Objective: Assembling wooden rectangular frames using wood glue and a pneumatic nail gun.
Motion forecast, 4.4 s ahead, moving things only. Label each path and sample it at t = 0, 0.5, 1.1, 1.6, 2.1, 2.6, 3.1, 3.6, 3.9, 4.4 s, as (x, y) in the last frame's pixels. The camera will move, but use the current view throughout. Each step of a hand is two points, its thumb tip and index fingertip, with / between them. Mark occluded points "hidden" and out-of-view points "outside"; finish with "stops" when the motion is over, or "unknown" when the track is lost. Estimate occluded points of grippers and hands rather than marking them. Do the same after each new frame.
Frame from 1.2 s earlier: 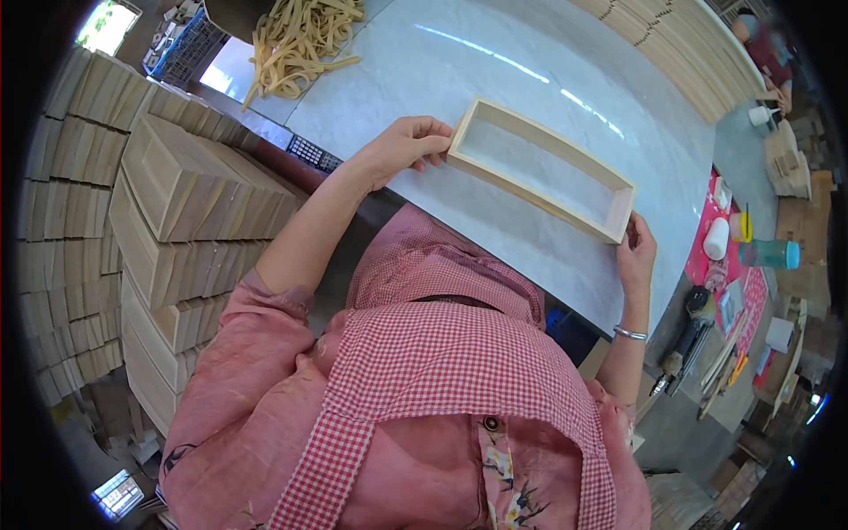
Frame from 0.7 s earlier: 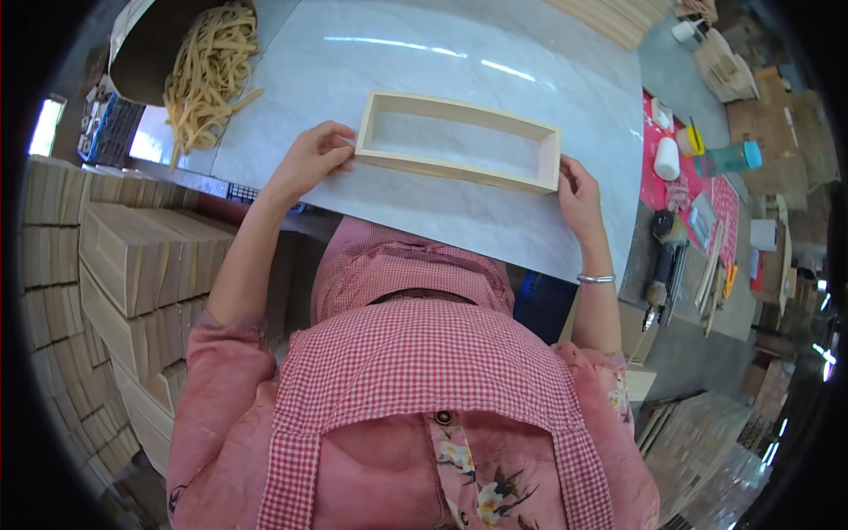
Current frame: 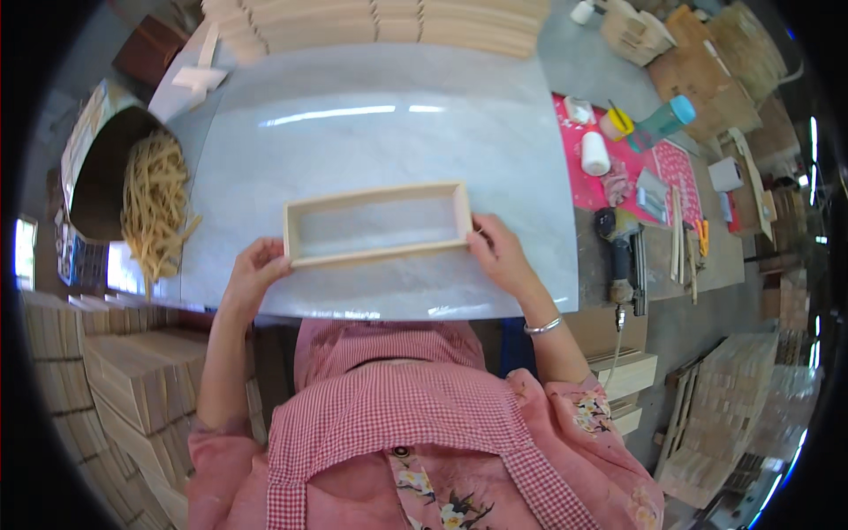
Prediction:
white glue bottle with red nozzle: (595, 152) (592, 146) (537, 167) (377, 246) (369, 232) (360, 199) (424, 195) (499, 195) (526, 197) (540, 217)
left hand: (290, 264)/(292, 247) (260, 263)/(270, 276) (331, 255)/(304, 220) (331, 255)/(311, 228) (332, 258)/(316, 232) unknown
right hand: (472, 238)/(470, 217) (582, 148)/(606, 151) (547, 178)/(561, 165) (388, 258)/(401, 211) (376, 250)/(388, 200) (364, 214)/(380, 168) (425, 207)/(450, 168) (495, 207)/(525, 176) (522, 206)/(553, 182) (536, 226)/(567, 203)

